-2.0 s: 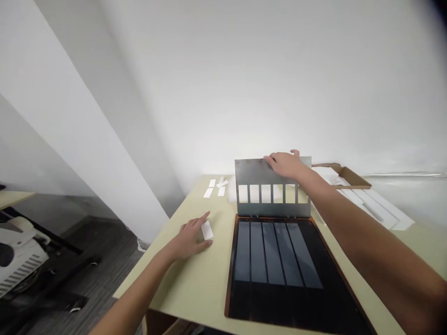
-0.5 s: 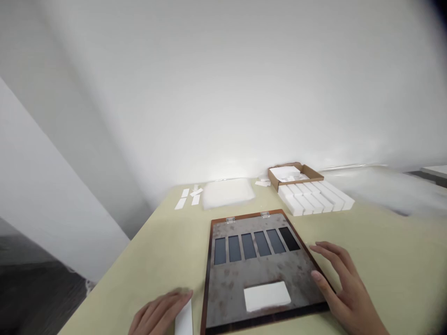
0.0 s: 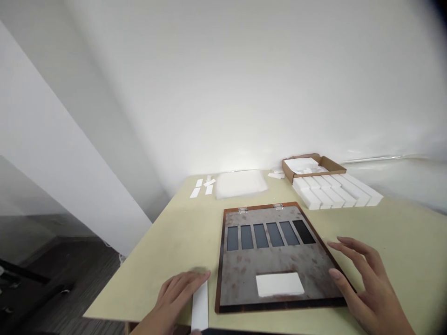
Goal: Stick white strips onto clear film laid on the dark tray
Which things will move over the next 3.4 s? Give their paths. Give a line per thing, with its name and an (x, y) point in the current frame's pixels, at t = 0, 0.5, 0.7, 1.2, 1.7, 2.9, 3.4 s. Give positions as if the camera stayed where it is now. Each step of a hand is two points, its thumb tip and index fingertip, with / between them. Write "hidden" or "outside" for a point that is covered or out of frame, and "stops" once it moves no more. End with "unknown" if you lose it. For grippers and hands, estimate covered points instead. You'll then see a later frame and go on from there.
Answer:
white strip: (200, 304) (227, 245) (232, 245) (233, 239) stops
left hand: (188, 324)/(207, 275) (222, 264)/(224, 223) (232, 258)/(235, 222) (235, 249)/(237, 224) (228, 238)/(233, 222) (211, 203)/(211, 198) (211, 203)/(209, 197)
right hand: (335, 269)/(331, 246) (338, 269)/(334, 246) (337, 269)/(332, 246) (336, 271)/(331, 246) (342, 273)/(336, 250) (299, 168)/(302, 165) (301, 155)/(304, 151)

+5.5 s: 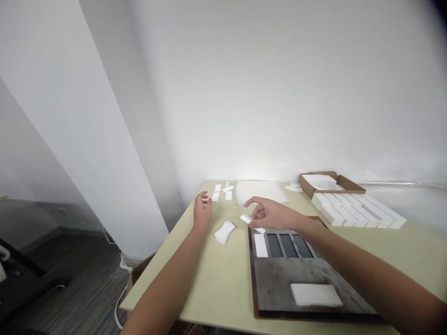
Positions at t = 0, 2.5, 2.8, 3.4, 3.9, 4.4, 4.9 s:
white strip: (247, 219) (278, 245) (278, 245) (278, 245) (280, 241) stops
right hand: (248, 222)/(245, 211) (313, 236)/(316, 224) (318, 232)/(320, 217) (228, 230)/(221, 219) (302, 249)/(291, 222) (299, 261)/(289, 233) (297, 256)/(288, 232)

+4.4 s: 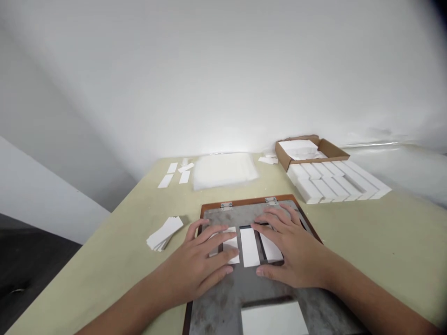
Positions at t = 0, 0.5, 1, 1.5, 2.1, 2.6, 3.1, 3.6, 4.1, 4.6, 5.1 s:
left hand: (229, 264)/(240, 256) (236, 288)/(249, 270) (239, 296)/(254, 267) (236, 292)/(255, 265) (234, 289)/(255, 267) (233, 291)/(254, 269) (235, 292)/(255, 267) (233, 292)/(254, 268) (274, 271)/(274, 263) (267, 263)/(273, 259) (266, 263)/(273, 261)
right hand: (259, 272)/(251, 229) (257, 264)/(249, 229) (279, 266)/(264, 226) (276, 262)/(264, 227) (275, 258)/(264, 225) (275, 247)/(266, 230) (273, 246)/(267, 233) (270, 243)/(267, 236) (273, 240)/(266, 226) (292, 259)/(277, 222) (284, 255)/(271, 226)

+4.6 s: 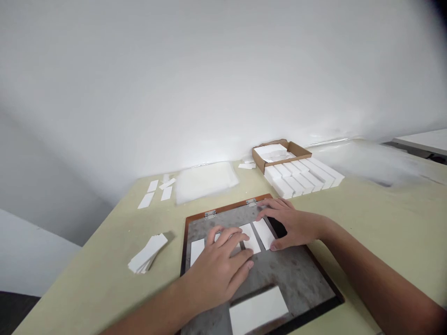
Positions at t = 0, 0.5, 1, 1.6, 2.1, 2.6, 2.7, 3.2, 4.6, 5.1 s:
hinged slotted metal plate: (248, 261) (248, 261) (248, 261) (248, 261) (248, 261) (248, 261) (248, 261) (248, 261) (222, 178) (213, 177)
left hand: (250, 261)/(256, 257) (249, 261)/(256, 258) (237, 266)/(245, 253) (199, 266)/(199, 276) (211, 279)/(218, 269) (208, 278)/(220, 257) (218, 285)/(228, 260) outside/(241, 321) (171, 203)/(176, 197) (181, 303)/(193, 274)
right hand: (272, 253)/(258, 222) (266, 251)/(253, 227) (266, 238)/(257, 223) (255, 248)/(245, 227) (247, 277)/(238, 240) (250, 256)/(247, 241) (251, 260)/(255, 252) (256, 325)/(243, 282) (219, 142)/(221, 134) (199, 187)/(206, 171)

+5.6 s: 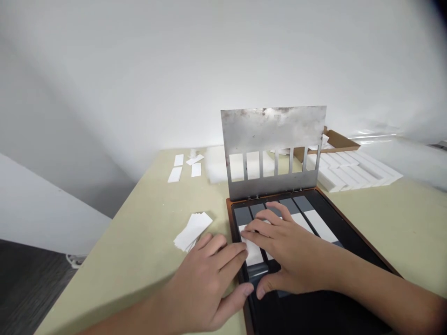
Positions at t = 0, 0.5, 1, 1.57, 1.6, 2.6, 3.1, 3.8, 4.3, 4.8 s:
clear film piece: (255, 261) (251, 245) (250, 245) (251, 243) (251, 243) (250, 242) (249, 238) (250, 243) (251, 244) (254, 238)
left hand: (247, 286)/(250, 259) (260, 323)/(264, 276) (251, 286)/(254, 260) (255, 299)/(263, 269) (255, 296)/(263, 267) (250, 285)/(259, 262) (251, 286)/(260, 260) (246, 279)/(258, 261) (246, 283)/(254, 261) (268, 261)/(259, 263)
right hand: (254, 300)/(242, 239) (252, 239)/(238, 225) (253, 274)/(238, 225) (253, 239)/(239, 228) (254, 238)/(239, 229) (250, 238)/(237, 227) (245, 234)/(246, 224) (252, 238)/(251, 242) (254, 243)/(255, 249) (280, 227)/(279, 236)

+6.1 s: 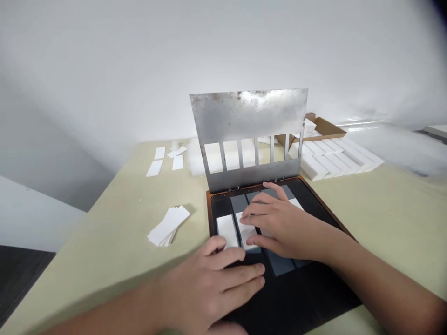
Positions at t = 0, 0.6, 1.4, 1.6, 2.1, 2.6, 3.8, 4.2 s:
clear film piece: (250, 241) (247, 228) stops
left hand: (251, 333)/(264, 279) (248, 287)/(257, 253) (234, 263)/(241, 235) (245, 300)/(257, 261) (245, 286)/(258, 249) (255, 302)/(260, 241) (243, 277)/(255, 242) (239, 265)/(255, 242)
right hand: (248, 240)/(244, 229) (249, 258)/(234, 212) (240, 246)/(233, 217) (241, 232)/(234, 217) (246, 221)/(235, 218) (245, 217)/(233, 214) (251, 221)/(251, 229) (252, 224)/(252, 231)

